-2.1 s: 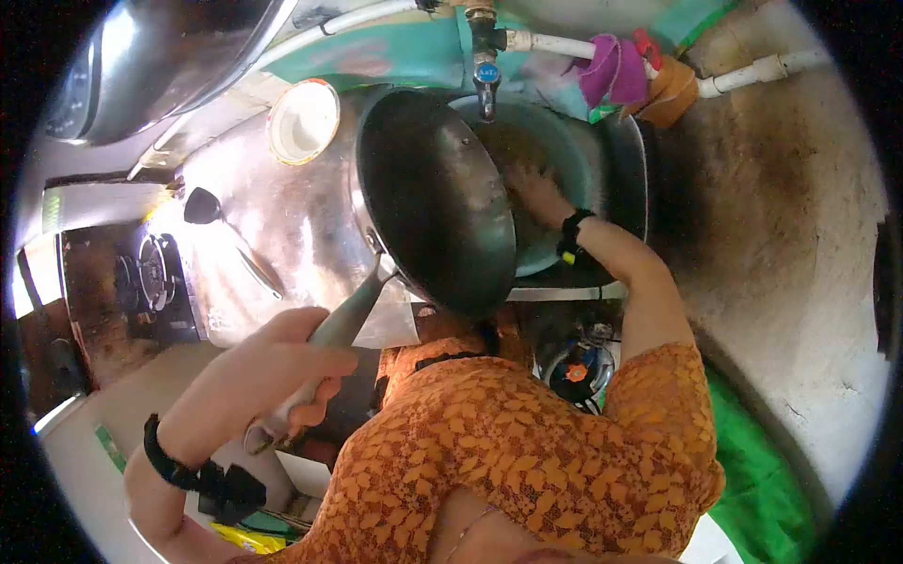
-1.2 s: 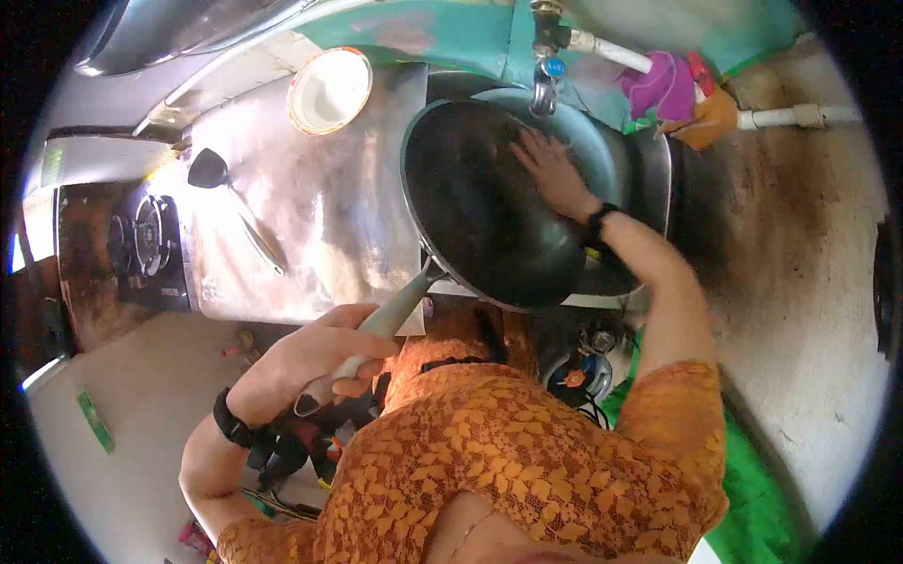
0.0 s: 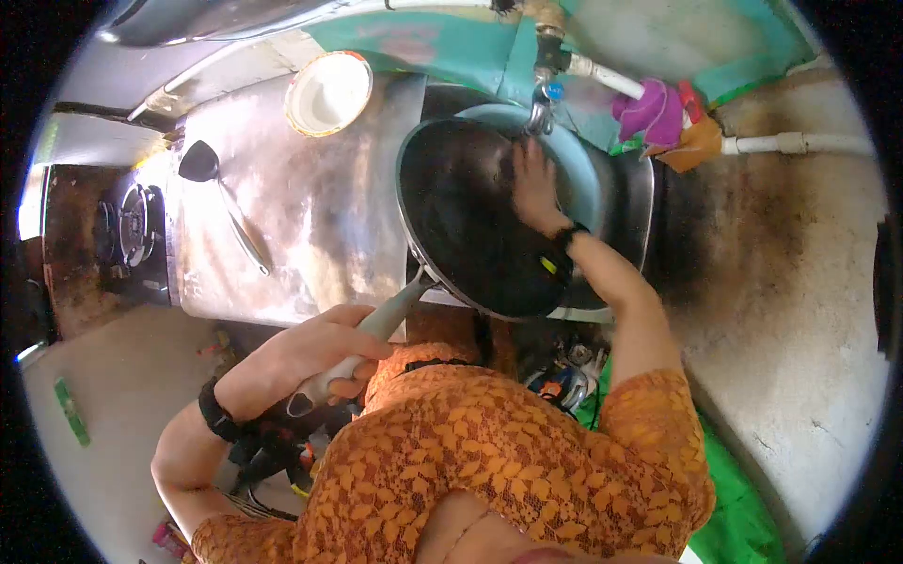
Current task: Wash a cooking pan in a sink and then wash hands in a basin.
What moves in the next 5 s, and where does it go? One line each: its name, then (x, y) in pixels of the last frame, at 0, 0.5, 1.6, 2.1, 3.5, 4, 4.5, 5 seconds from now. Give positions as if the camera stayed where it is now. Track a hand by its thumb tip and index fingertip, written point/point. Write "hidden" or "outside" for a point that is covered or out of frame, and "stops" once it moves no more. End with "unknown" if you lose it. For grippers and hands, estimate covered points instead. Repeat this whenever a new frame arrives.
metal wok with long grey handle: (483, 219) (454, 235) (395, 354) (422, 339) (460, 221) (524, 222) (453, 262) (411, 381)
steel wool scourer: hidden (466, 279) (541, 272) (514, 359) hidden hidden hidden hidden
left hand: (388, 350)/(394, 342) (366, 355)/(365, 345) (339, 433)/(334, 429) (335, 427)/(332, 427) (309, 396)/(302, 382) (392, 419)/(371, 389) (323, 508)/(301, 486) (304, 476)/(304, 460)
right hand: (522, 179)/(519, 147) (479, 303)/(452, 269) (528, 284)/(548, 272) (506, 369)/(519, 356) (516, 176)/(503, 180) (509, 194)/(508, 184) (491, 157)/(482, 151) (546, 124)/(570, 125)

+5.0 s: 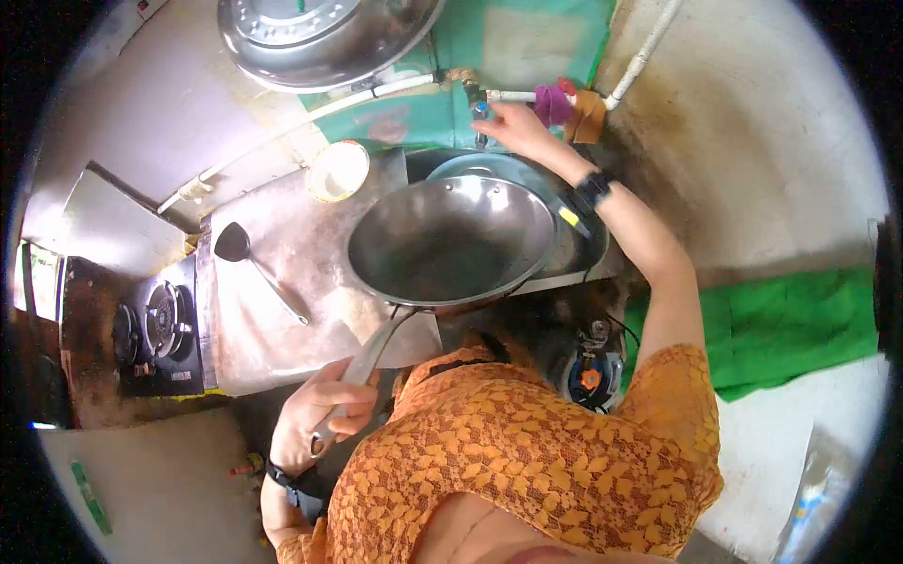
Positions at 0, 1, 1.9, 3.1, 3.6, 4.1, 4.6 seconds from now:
metal wok with long grey handle: (451, 241) (456, 211) (492, 204) (440, 172) (453, 151) (447, 200) (446, 284)
left hand: (371, 395)/(370, 382) (384, 357)/(391, 336) (397, 297)/(391, 294) (371, 255)/(378, 261) (395, 242)/(383, 243) (343, 383)/(336, 355) (330, 401)/(322, 384)
right hand: (482, 123)/(497, 123) (532, 186)/(527, 184) (569, 195)/(562, 186) (504, 230)/(500, 210) (488, 103)/(484, 134) (503, 167)/(474, 191) (546, 170)/(549, 176)

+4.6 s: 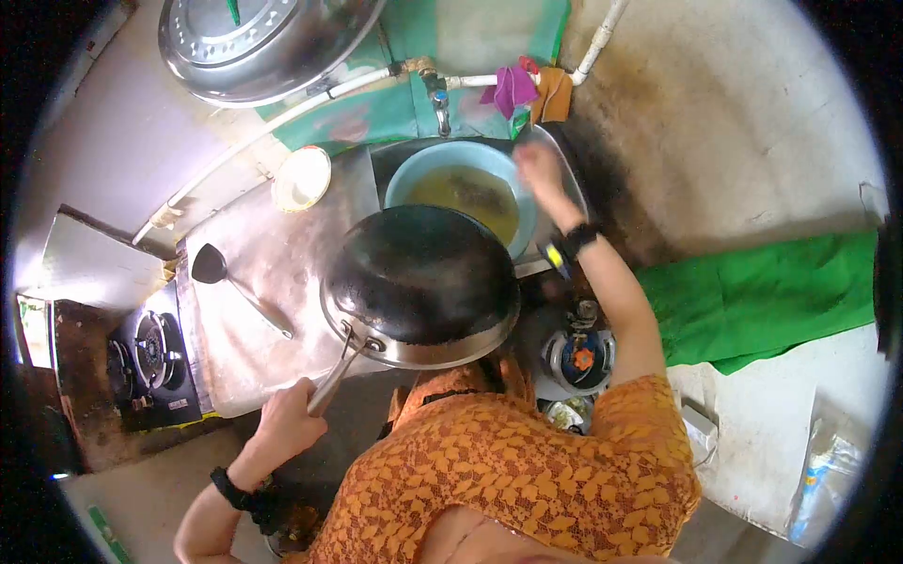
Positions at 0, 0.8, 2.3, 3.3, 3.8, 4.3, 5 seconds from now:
metal wok with long grey handle: (420, 285) (400, 283) (433, 293) (410, 320) (399, 317) (404, 314) (391, 312)
purple cloth: (512, 89) (356, 327) (457, 247) (380, 277) (408, 370) (434, 363) (390, 362)
left hand: (318, 418)/(309, 401) (367, 424)/(366, 415) (392, 422)/(392, 414) (391, 439)/(386, 431) (388, 435)/(382, 424) stops
right hand: (515, 153)/(519, 159) (363, 380)/(359, 353) (459, 224)/(464, 204) (382, 284)/(383, 273) (423, 387)/(413, 374) (455, 382)/(438, 366) (410, 379)/(391, 368)

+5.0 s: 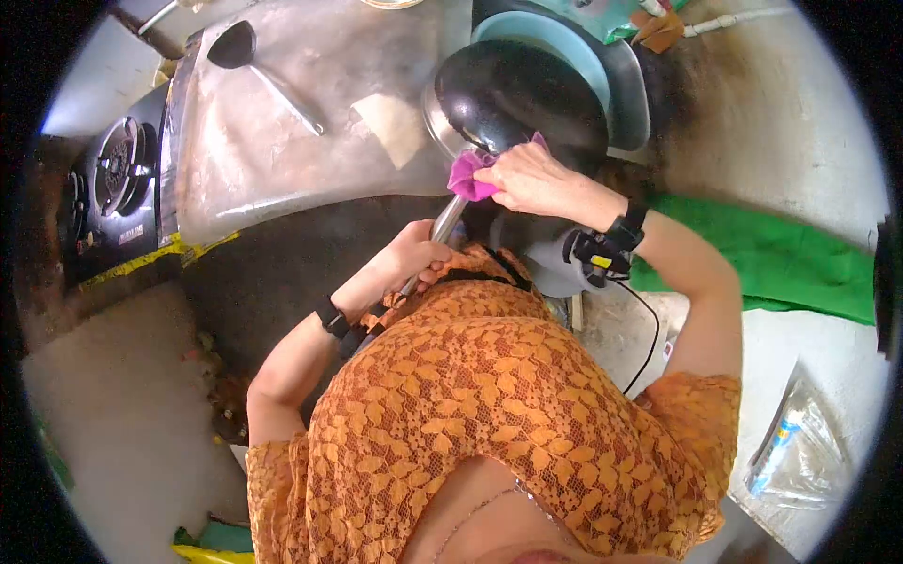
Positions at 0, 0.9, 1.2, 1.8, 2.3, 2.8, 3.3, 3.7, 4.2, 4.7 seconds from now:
metal wok with long grey handle: (516, 113) (516, 137) (501, 118) (520, 134) (510, 158) (500, 149) (498, 150) (491, 151) (493, 146) (495, 142)
purple cloth: (474, 173) (429, 147) (454, 164) (516, 40) (507, 47) (557, 96) (576, 60) (588, 69) (553, 49) (606, 112)
right hand: (502, 195)/(483, 178) (437, 122)/(432, 123) (471, 174)/(468, 171) (526, 35)/(543, 47) (531, 57)/(537, 63) (540, 105)/(552, 96) (586, 68)/(584, 72) (598, 69)/(594, 73) (566, 53)/(548, 44) (601, 95)/(586, 100)

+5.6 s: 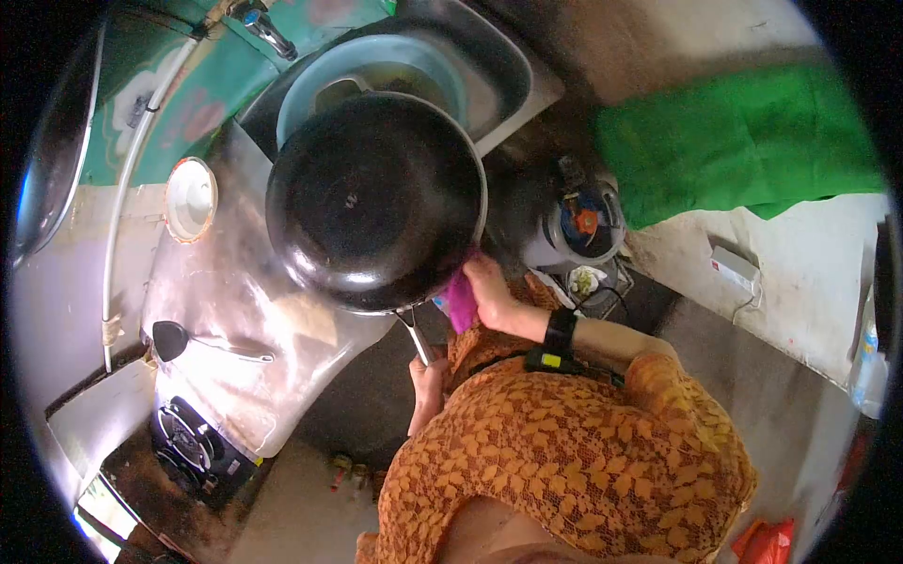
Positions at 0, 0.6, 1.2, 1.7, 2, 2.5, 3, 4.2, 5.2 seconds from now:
metal wok with long grey handle: (375, 203) (379, 205) (384, 204) (382, 205) (379, 207) (380, 199) (382, 201) (373, 206) (224, 442)
purple cloth: (460, 296) (423, 102) (323, 114) (289, 165) (297, 150) (391, 196) outside outside outside
left hand: (445, 360)/(439, 357) (442, 366)/(433, 368) (437, 361)/(432, 363) (434, 355)/(430, 348) (433, 359)/(424, 346) (424, 358)/(423, 355) (424, 364)/(424, 365) (423, 367)/(417, 362) (383, 532)/(379, 529)
right hand: (463, 259)/(459, 260) (420, 91)/(405, 89) (303, 118)/(299, 98) (260, 235)/(267, 218) (264, 216)/(272, 204) (372, 251)/(357, 235) outside (402, 80)/(413, 93) (212, 198)/(227, 207)

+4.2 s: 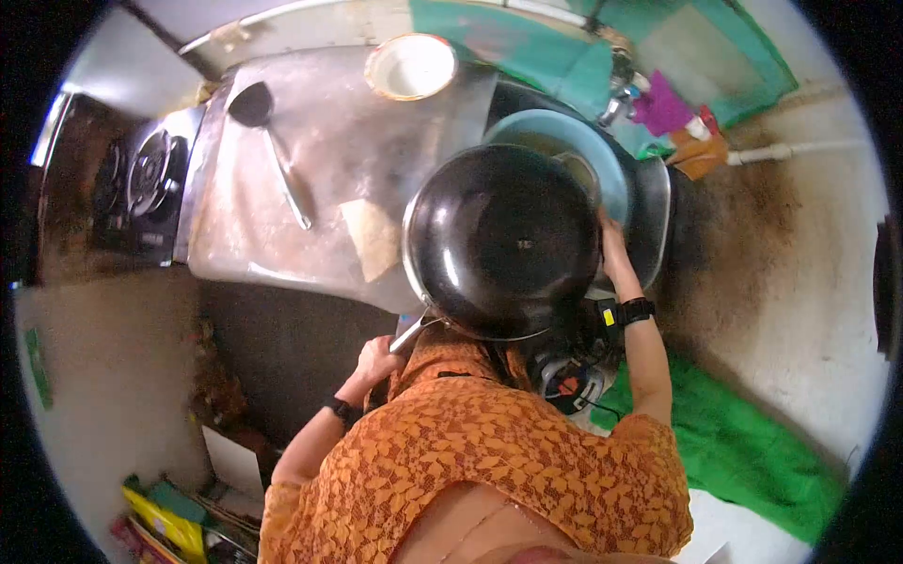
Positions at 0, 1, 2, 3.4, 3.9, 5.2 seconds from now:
metal wok with long grey handle: (502, 241) (279, 262) (88, 252) (474, 220) (528, 186) (162, 244)
left hand: (402, 360)/(398, 351) (303, 456)/(292, 448) (121, 344)/(127, 339) (313, 355)/(319, 340) (386, 338)/(387, 318) (163, 371)/(169, 363)
right hand: (601, 205)/(591, 214) (528, 153)/(510, 160) (398, 201)/(399, 204) (615, 103)/(633, 103) (634, 110)/(635, 91) (607, 232)/(590, 246)

